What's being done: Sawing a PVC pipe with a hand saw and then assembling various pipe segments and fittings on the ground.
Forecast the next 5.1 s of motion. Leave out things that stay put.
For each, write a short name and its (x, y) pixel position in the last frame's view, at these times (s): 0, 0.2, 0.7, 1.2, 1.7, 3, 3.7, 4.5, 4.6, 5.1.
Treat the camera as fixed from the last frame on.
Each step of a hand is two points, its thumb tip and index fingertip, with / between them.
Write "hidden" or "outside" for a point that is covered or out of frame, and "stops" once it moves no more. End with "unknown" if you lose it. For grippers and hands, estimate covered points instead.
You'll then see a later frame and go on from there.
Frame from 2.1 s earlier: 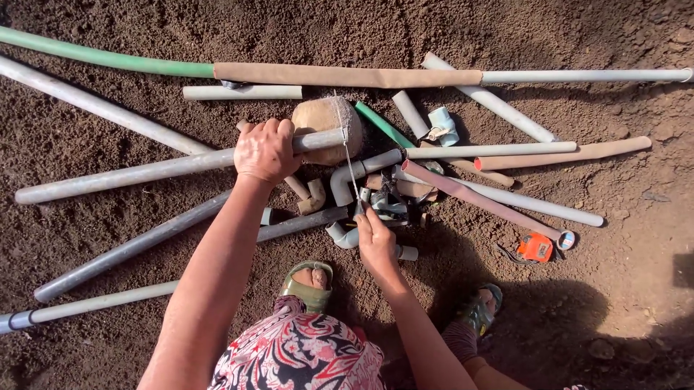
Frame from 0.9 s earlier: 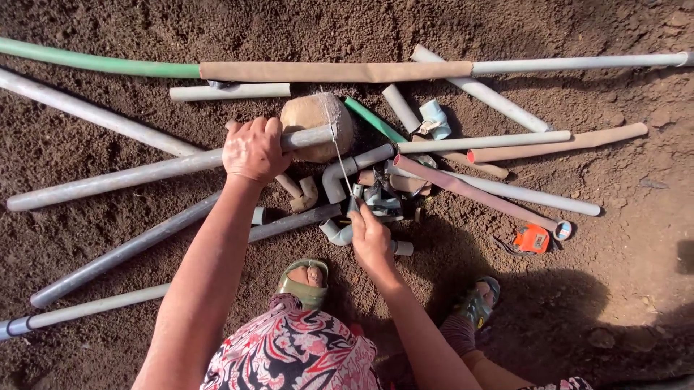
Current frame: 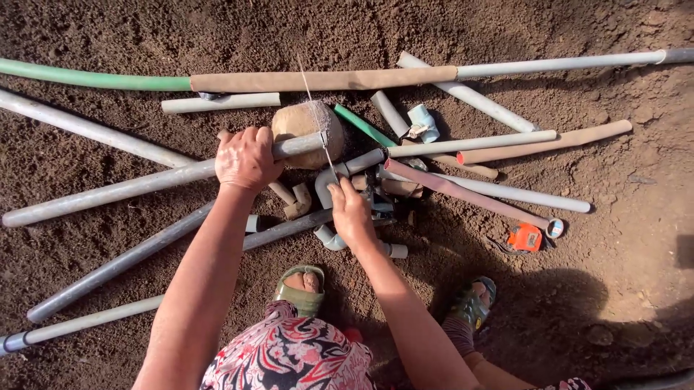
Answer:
thin-bladed hand saw: (322, 133) (334, 173) (331, 161) (328, 152) (322, 133) (336, 173) (337, 175) (321, 130) (323, 140) (321, 130)
right hand: (328, 189)/(332, 183) (349, 223)/(351, 214) (345, 220)/(347, 211) (334, 205)/(337, 195) (330, 190)/(334, 182) (349, 227)/(351, 218) (350, 229)/(354, 221) (329, 188)/(334, 182) (334, 196)/(338, 189) (325, 187)/(329, 184)

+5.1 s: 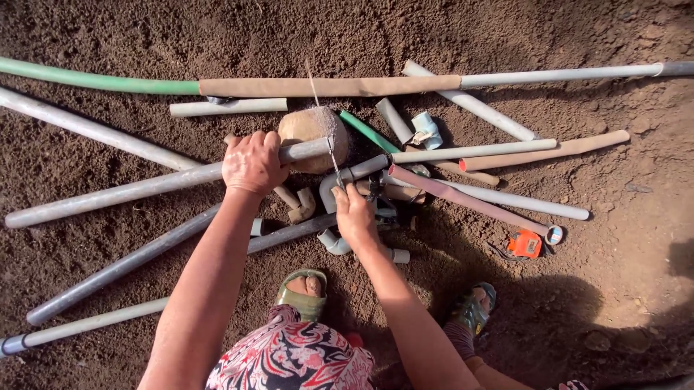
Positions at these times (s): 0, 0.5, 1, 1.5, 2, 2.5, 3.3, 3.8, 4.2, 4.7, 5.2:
thin-bladed hand saw: (326, 135) (327, 133) (328, 141) (334, 162) (337, 168) (340, 179) (339, 179) (332, 159) (329, 144) stops
right hand: (329, 192)/(333, 190) (330, 188)/(335, 183) (333, 198)/(338, 195) (342, 214)/(345, 208) (341, 222)/(347, 216) (349, 231)/(353, 224) (355, 230)/(357, 220) (344, 214)/(346, 206) (340, 200)/(343, 191) (340, 200)/(341, 193) (336, 196)/(338, 188)

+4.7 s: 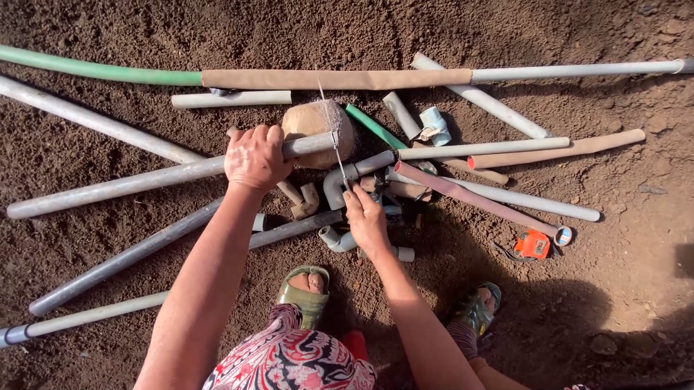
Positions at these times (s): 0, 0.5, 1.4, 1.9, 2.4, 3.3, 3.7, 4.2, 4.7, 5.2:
thin-bladed hand saw: (335, 142) (335, 141) (339, 156) (340, 160) (342, 174) (340, 158) (335, 133) (334, 130) (334, 130) (337, 146)
right hand: (346, 196)/(347, 188) (342, 192)/(344, 184) (349, 214)/(356, 206) (348, 215)/(355, 205) (355, 225)/(359, 216) (351, 216)/(356, 208) (340, 188)/(345, 181) (340, 186)/(345, 176) (337, 188)/(344, 179) (338, 193)/(344, 183)

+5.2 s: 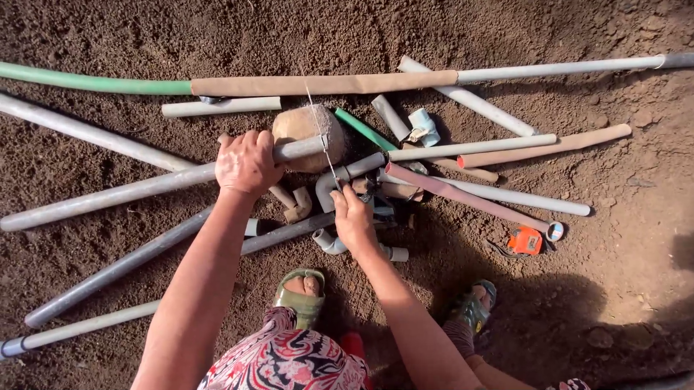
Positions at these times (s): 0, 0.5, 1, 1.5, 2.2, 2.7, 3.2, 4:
right hand: (330, 197)/(335, 186) (331, 199)/(336, 190) (332, 198)/(335, 190) (336, 207)/(342, 195) (333, 204)/(337, 193) (337, 208)/(338, 202) (335, 210)/(339, 206) (333, 206)/(340, 200)

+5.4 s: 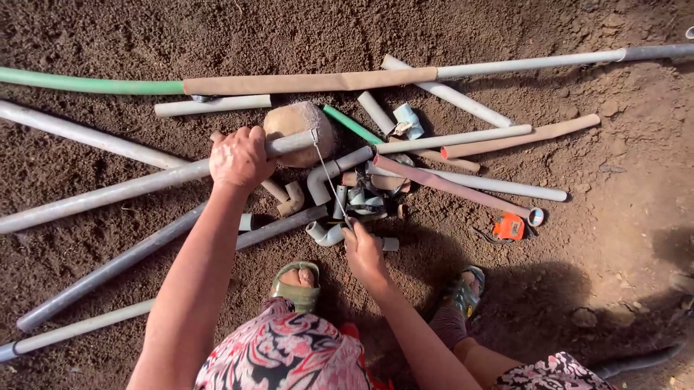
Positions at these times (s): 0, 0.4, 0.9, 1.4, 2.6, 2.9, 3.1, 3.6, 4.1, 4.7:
long gray PVC pipe: (154, 181) (153, 185) (160, 188) (168, 186) (166, 177) (164, 179) stops
thin-bladed hand saw: (330, 180) (333, 187) (335, 193) (324, 157) (321, 142) (333, 190) (333, 192) (319, 141) (332, 193) (320, 148)
left hand: (271, 157)/(257, 146) (276, 162)/(260, 139) (304, 154)/(294, 147) (305, 158)/(296, 143) (302, 157)/(294, 142) stops
right hand: (344, 232)/(347, 225) (353, 243)/(353, 226) (355, 247)/(353, 230) (331, 196)/(332, 181) (321, 186)/(325, 173) (345, 235)/(346, 217) (346, 247)/(348, 228) (320, 185)/(327, 173) (343, 247)/(345, 227) (322, 194)/(329, 181)

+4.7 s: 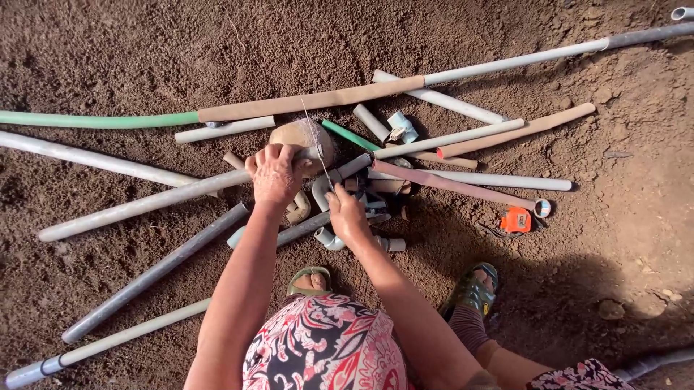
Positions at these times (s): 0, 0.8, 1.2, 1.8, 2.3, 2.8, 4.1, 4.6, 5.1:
thin-bladed hand saw: (320, 155) (320, 158) (329, 185) (332, 190) (322, 158) (333, 191) (325, 166) (322, 159) (326, 177)
right hand: (324, 197)/(331, 186) (325, 198)/(330, 188) (337, 225)/(341, 208) (338, 224)/(340, 209) (324, 202)/(330, 191) (334, 235)/(338, 223) (333, 208)/(332, 214) (332, 199)/(333, 186) (339, 223)/(340, 208)

